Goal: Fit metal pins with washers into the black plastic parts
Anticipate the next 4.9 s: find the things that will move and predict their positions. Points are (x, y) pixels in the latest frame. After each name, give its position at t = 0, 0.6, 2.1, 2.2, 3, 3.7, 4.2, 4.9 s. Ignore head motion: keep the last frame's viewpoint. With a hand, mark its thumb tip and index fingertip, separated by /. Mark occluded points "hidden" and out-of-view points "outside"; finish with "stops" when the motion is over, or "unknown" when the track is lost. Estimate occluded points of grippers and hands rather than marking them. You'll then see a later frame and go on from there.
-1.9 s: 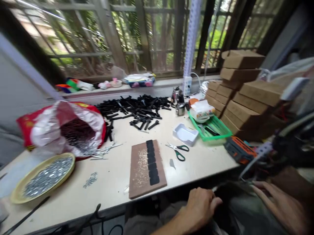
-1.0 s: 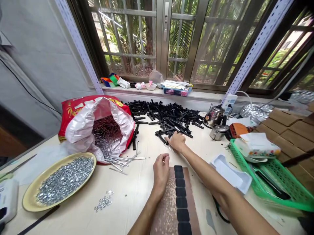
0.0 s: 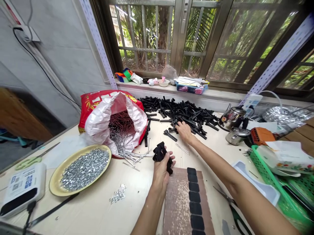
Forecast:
bunch of black plastic parts: (161, 155) (157, 152) (135, 183) (140, 186) (143, 179) (144, 177) (142, 176) (137, 171)
thin metal pin: (183, 149) (183, 149) (183, 149) (168, 159) (148, 162) hidden hidden hidden
thin metal pin: hidden hidden hidden hidden hidden (154, 155) (139, 162) hidden
left hand: (171, 151)/(165, 148) (166, 147)/(164, 146) (149, 189)/(145, 179) (153, 193)/(149, 183) (154, 189)/(148, 181) (150, 188)/(144, 178) (150, 187)/(145, 176) (145, 181)/(140, 175)
right hand: (176, 128)/(176, 125) (171, 146)/(169, 145) (171, 153)/(167, 148) (176, 155)/(174, 156) (153, 162)/(147, 153) (163, 154)/(161, 151) (149, 172)/(145, 159) (166, 152)/(164, 151)

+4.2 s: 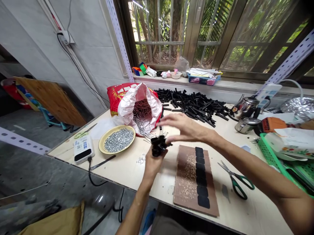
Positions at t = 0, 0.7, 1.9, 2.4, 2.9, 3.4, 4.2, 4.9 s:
bunch of black plastic parts: (159, 145) (155, 143) (152, 139) (163, 138) (164, 139) (168, 134) (172, 137) (167, 142)
black plastic part with pin: hidden hidden hidden hidden hidden hidden (153, 140) (175, 145)
thin metal pin: hidden hidden (164, 132) (173, 129) hidden hidden hidden hidden
left hand: (166, 150)/(162, 144) (162, 148)/(157, 145) (160, 141)/(153, 137) (167, 143)/(162, 136) (172, 143)/(167, 137) (169, 133)/(162, 130) (161, 136)/(159, 132) unknown
right hand: (167, 135)/(163, 128) (178, 128)/(176, 128) (169, 133)/(166, 134) (178, 122)/(177, 115) (169, 136)/(165, 133) (171, 135)/(164, 133) (167, 141)/(168, 134) (167, 168)/(157, 168)

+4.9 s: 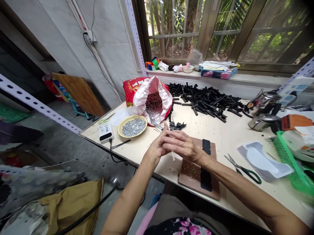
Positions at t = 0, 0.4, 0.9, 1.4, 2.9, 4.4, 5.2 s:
black plastic part with pin: (181, 132) (196, 135) (195, 140) (191, 140) (202, 153) (206, 151) (218, 156)
handful of small metal washers: hidden hidden hidden (133, 129) hidden (155, 144) (155, 144)
right hand: (174, 148)/(165, 147) (195, 134)/(195, 125) (194, 142)/(193, 138) (190, 142)/(189, 138) (202, 155)/(200, 151) (193, 145)/(193, 145) (206, 150)/(203, 150)

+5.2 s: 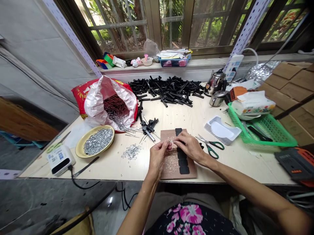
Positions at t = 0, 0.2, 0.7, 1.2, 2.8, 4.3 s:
black plastic part with pin: (186, 143) (197, 135) (194, 127) hidden hidden hidden
left hand: (169, 141)/(170, 142) (166, 141)/(163, 138) (168, 144)/(162, 139) (169, 144)/(162, 139) (134, 143)/(132, 139) (151, 139)/(152, 138)
right hand: (176, 141)/(174, 142) (185, 134)/(184, 135) (185, 133)/(185, 135) unknown

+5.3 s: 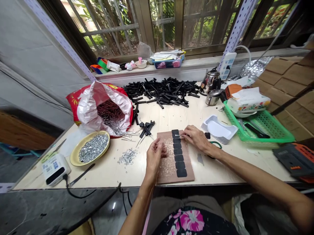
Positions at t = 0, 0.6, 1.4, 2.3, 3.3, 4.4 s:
black plastic part with pin: (196, 136) (196, 144) hidden hidden hidden hidden
black plastic part with pin: hidden hidden hidden (141, 134) (175, 146) (194, 140)
right hand: (182, 135)/(181, 135) (183, 144)/(181, 147) unknown

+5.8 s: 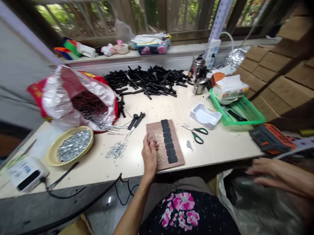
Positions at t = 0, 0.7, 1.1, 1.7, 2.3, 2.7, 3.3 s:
black plastic part with pin: (139, 120) (137, 123) (131, 124) (147, 131) (157, 133) (162, 132) (166, 136)
left hand: (152, 140)/(148, 133) (124, 144)/(125, 143) (123, 142)/(126, 142) (125, 140)/(128, 141) (127, 138)/(130, 137) (131, 138)/(134, 136) (142, 137)/(143, 137)
right hand: (200, 155)/(197, 151) (127, 131)/(133, 133) (123, 128)/(123, 129) (135, 133)/(131, 133) (137, 137)/(137, 139) (141, 136)/(142, 138) (150, 136)/(151, 138)

